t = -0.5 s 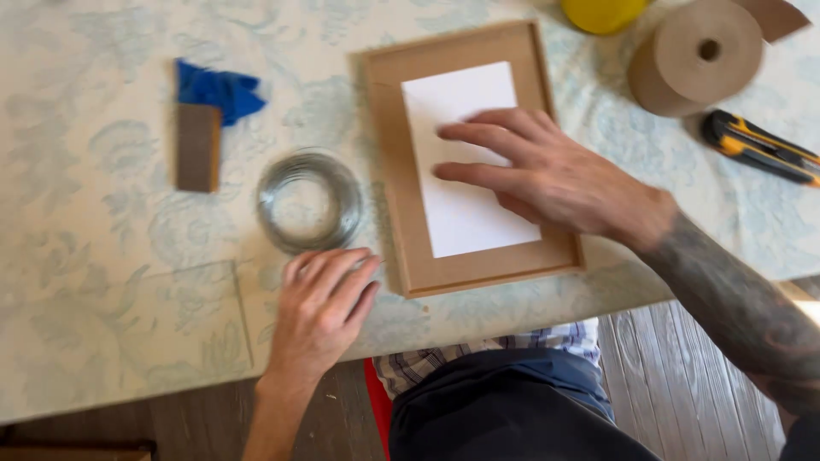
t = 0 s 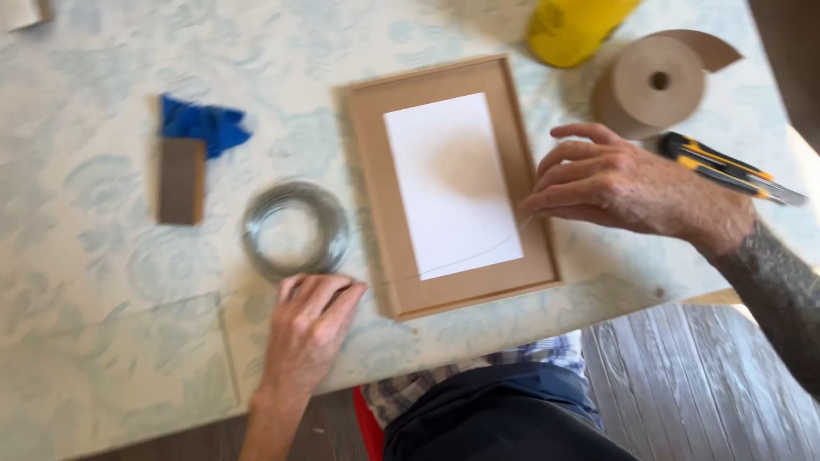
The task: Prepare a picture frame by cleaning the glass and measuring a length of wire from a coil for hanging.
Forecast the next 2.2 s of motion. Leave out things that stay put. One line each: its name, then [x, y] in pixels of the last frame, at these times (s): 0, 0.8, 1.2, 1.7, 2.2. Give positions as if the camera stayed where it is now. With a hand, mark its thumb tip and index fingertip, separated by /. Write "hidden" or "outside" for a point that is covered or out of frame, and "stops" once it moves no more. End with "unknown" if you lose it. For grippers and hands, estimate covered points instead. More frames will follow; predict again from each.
thin length of silver wire: [451, 265] [459, 285] [452, 280] [447, 288] [459, 290]
left hand: [356, 292]/[361, 288] [340, 300]/[345, 299] [329, 291]/[336, 293] [329, 296]/[334, 298] [342, 298]/[339, 288]
right hand: [548, 225]/[524, 211] [573, 254]/[574, 255] [564, 256]/[575, 248] [563, 248]/[574, 231] [566, 248]/[585, 249]

